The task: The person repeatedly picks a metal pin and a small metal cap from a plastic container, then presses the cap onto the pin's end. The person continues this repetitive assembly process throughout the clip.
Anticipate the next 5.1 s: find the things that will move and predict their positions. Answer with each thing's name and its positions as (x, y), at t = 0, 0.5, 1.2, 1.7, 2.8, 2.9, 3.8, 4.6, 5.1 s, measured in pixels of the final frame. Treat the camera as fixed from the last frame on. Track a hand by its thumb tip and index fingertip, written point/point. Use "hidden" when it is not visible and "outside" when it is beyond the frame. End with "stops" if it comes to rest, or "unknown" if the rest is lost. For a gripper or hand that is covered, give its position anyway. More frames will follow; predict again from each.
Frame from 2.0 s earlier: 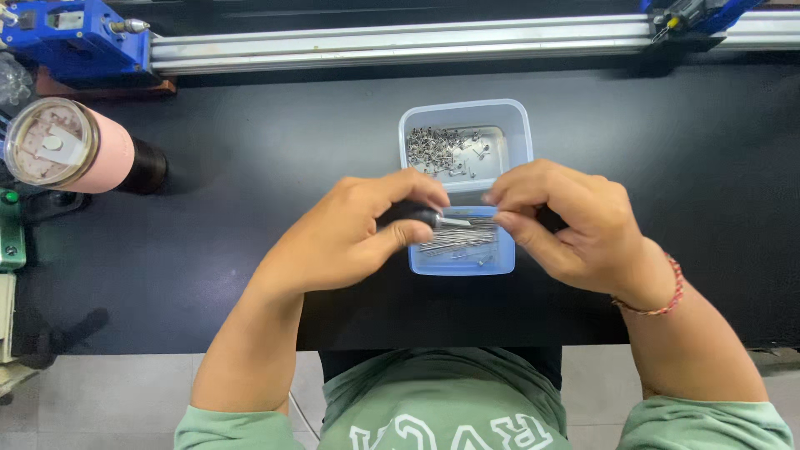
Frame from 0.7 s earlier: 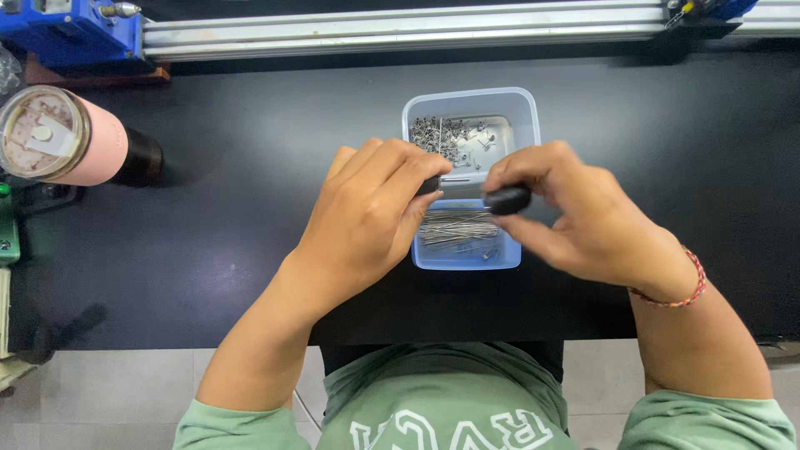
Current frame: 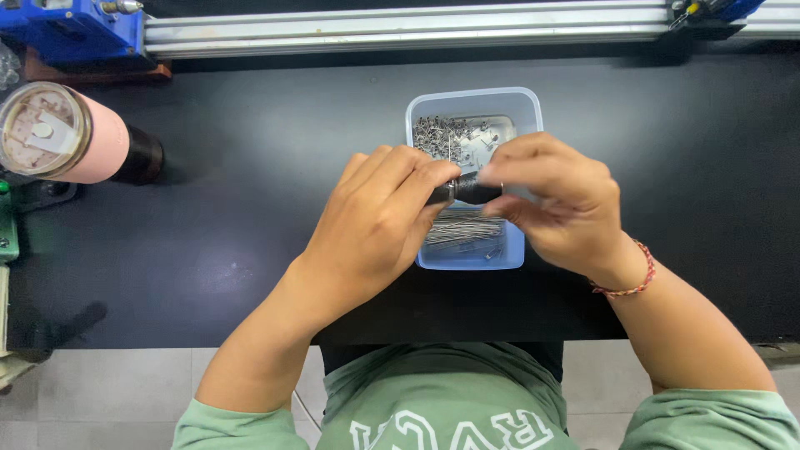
black-handled tool with metal rod: (439, 193) (435, 191) (442, 194) (445, 196) (454, 193) (437, 189) (416, 177) (445, 225) (434, 188)
black oval winding handle: (479, 189) (472, 185) (486, 192) (492, 192) (499, 191) (499, 187) hidden (543, 190) (494, 186)
thin metal pin: (450, 153) (451, 191) (457, 194) (462, 196) (470, 194) (468, 188) hidden hidden hidden
thin metal pin: hidden hidden hidden hidden hidden hidden hidden (487, 188) (442, 143)
left hand: (437, 200)/(453, 177) (435, 201)/(447, 174) (424, 186)/(454, 130) (446, 187)/(455, 128) (429, 175)/(474, 135) (459, 212)/(461, 114) (428, 194)/(441, 142) (465, 245)/(482, 219) (433, 195)/(446, 173)
right hand: (484, 207)/(488, 181) (501, 200)/(471, 205) (489, 199)/(489, 183) (493, 204)/(491, 182) (481, 217)/(496, 177) (482, 207)/(492, 177) (472, 237)/(485, 236) (500, 189)/(483, 209) (500, 199)/(502, 160)

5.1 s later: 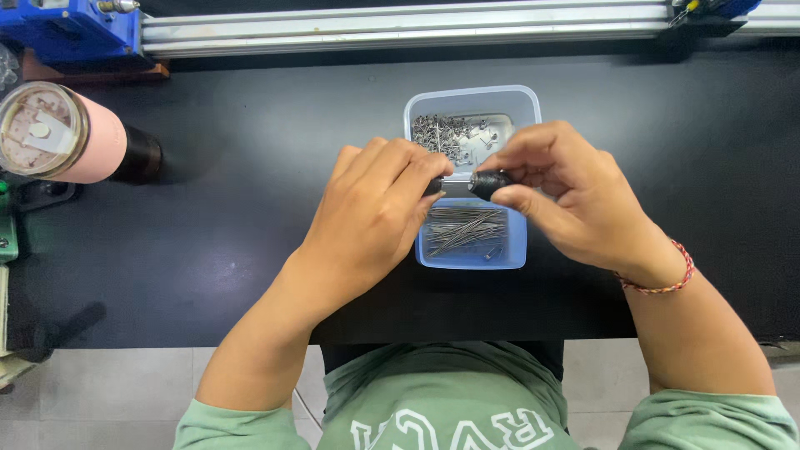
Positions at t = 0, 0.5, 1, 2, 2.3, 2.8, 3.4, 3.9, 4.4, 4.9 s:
black-handled tool with metal rod: (432, 186) (434, 194) (447, 200) (446, 192) (422, 188) (422, 190) (419, 182) (418, 175) (441, 230) (442, 202)
black oval winding handle: (492, 184) (469, 189) (486, 194) (490, 189) (484, 190) (491, 194) (528, 177) (533, 180) (538, 184) (542, 187)
thin metal pin: (440, 141) (448, 153) (462, 196) (460, 191) (459, 207) (462, 210) hidden hidden hidden hidden
thin metal pin: hidden hidden hidden hidden hidden hidden hidden hidden (477, 208) (453, 171)
left hand: (431, 193)/(444, 172) (429, 202)/(450, 177) (448, 199)/(452, 184) (452, 189)/(458, 135) (423, 192)/(469, 172) (450, 195)/(475, 177) (397, 163)/(417, 93) (425, 194)/(444, 133) (461, 253)/(469, 223) (456, 214)/(462, 190)
right hand: (499, 197)/(501, 157) (501, 192)/(479, 205) (506, 177)/(525, 242) (488, 210)/(496, 171) (506, 166)/(483, 205) (511, 156)/(501, 250) (511, 184)/(529, 177) (478, 219)/(503, 234) (486, 203)/(482, 213) (491, 186)/(496, 132)

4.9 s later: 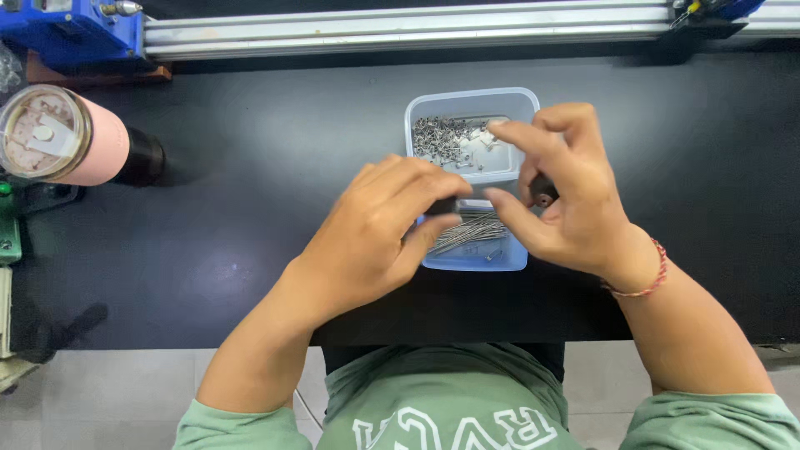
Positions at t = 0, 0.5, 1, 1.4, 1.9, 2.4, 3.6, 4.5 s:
black-handled tool with metal rod: (442, 205) (430, 184) (437, 194) (434, 194) (415, 185) (422, 192) (448, 203) (417, 180)
black oval winding handle: (542, 190) (493, 180) (474, 190) (483, 191) (478, 186) (485, 194) (490, 202) hidden
thin metal pin: (454, 174) (432, 140) (446, 154) (464, 224) (453, 208) (458, 206) (461, 203) hidden
left hand: (456, 216)/(462, 193) (430, 187)/(441, 171) (436, 199)/(448, 178) (444, 198)/(444, 178) (420, 184)/(455, 169) (424, 188)/(463, 174) (437, 192)/(468, 156) (430, 198)/(443, 138)
right hand: (492, 188)/(496, 135) (501, 193)/(500, 167) (492, 201)/(487, 189) (491, 224)/(477, 173) (484, 231)/(495, 170) (497, 205)/(497, 166) (475, 221)/(488, 182) (480, 220)/(505, 233)

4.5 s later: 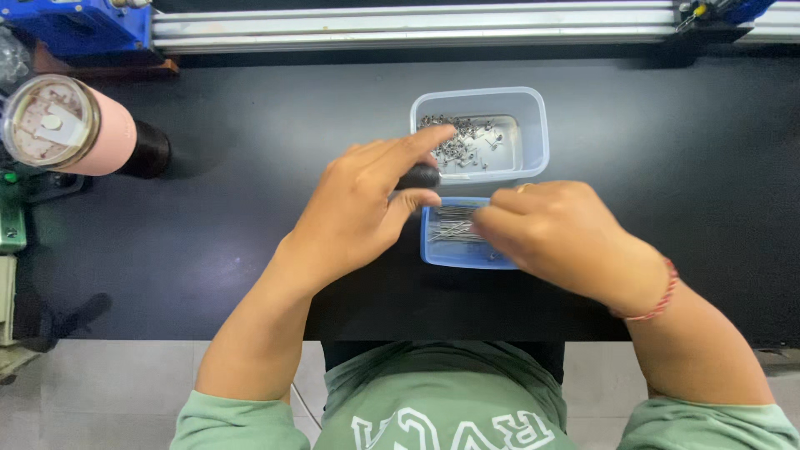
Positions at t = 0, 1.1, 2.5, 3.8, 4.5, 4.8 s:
black-handled tool with metal rod: (420, 176) (448, 209) (453, 200) (426, 190) (451, 196) (447, 202)
black oval winding handle: hidden (548, 202) (496, 196) (489, 194) (496, 194) (519, 186)
left hand: (433, 195)/(448, 134) (460, 223)/(469, 197) (447, 196)/(460, 181) (425, 189)/(470, 176) (436, 179)/(466, 138) (435, 187)/(451, 123)
right hand: (482, 218)/(506, 231) (499, 191)/(499, 168) (513, 164)/(498, 240) (518, 173)/(487, 173) (479, 216)/(492, 179) (497, 192)/(517, 175)

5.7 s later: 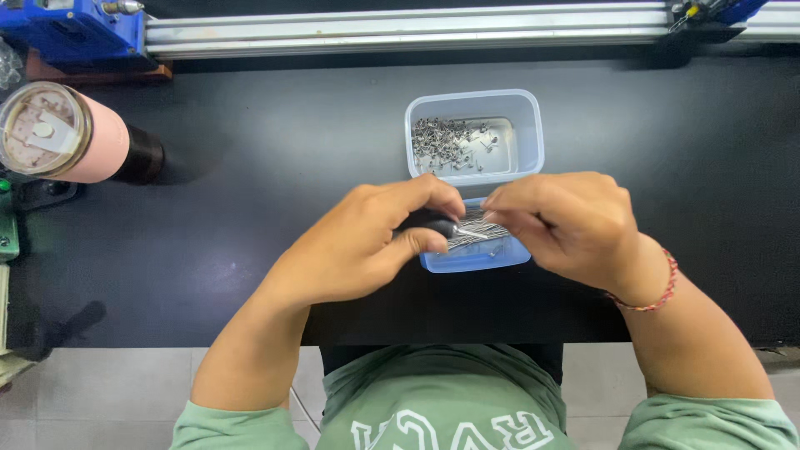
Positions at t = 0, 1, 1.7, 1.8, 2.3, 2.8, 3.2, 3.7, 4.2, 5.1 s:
black-handled tool with metal rod: (431, 225) (437, 196) (436, 202) (437, 202) (424, 200) (423, 197) (457, 208) (454, 208) (443, 197) (427, 219)
black oval winding handle: hidden (523, 199) (470, 196) (470, 194) (487, 199) (488, 199) (495, 203) (497, 204) (494, 196) hidden
thin metal pin: (478, 219) (450, 146) (448, 195) (449, 198) (462, 240) (461, 230) (469, 220) (467, 209) (465, 196) hidden
left hand: (441, 238)/(458, 217) (444, 206)/(452, 185) (434, 208)/(448, 181) (435, 206)/(450, 184) (437, 192)/(470, 182) (425, 192)/(471, 182) (447, 194)/(479, 172) (443, 194)/(481, 170) (420, 197)/(468, 140) (441, 234)/(453, 216)
right hand: (498, 204)/(495, 212) (513, 212)/(517, 209) (491, 205)/(477, 197) (496, 201)/(475, 214) (506, 165)/(499, 252) (499, 163)/(505, 249) (508, 164)/(524, 249) (512, 164)/(513, 248) (481, 220)/(492, 181) (505, 207)/(504, 221)

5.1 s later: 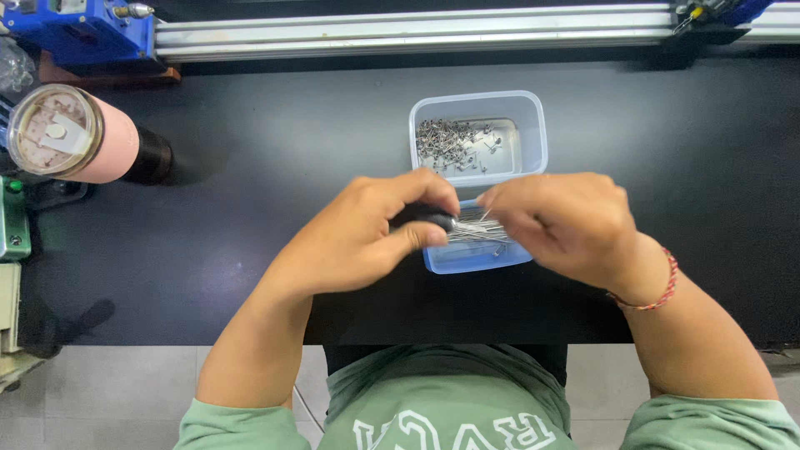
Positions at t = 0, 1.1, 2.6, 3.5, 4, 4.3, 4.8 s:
black-handled tool with metal rod: (429, 219) (439, 193) (429, 198) (447, 201) (452, 201) (435, 187) (412, 168)
black oval winding handle: hidden (498, 189) (495, 199) (493, 201) (497, 200) (537, 179) hidden
thin metal pin: (484, 215) (446, 152) (468, 228) (466, 205) (469, 202) hidden hidden
left hand: (442, 234)/(454, 216) (433, 202)/(448, 180) (440, 192)/(477, 186) (432, 198)/(458, 136) (418, 185)/(471, 143) (403, 155)/(426, 86) (421, 185)/(433, 122)
right hand: (506, 207)/(505, 221) (500, 195)/(506, 157) (507, 158)/(530, 243) (512, 182)/(529, 250) (482, 221)/(490, 184) (522, 188)/(534, 178) (486, 222)/(510, 229)

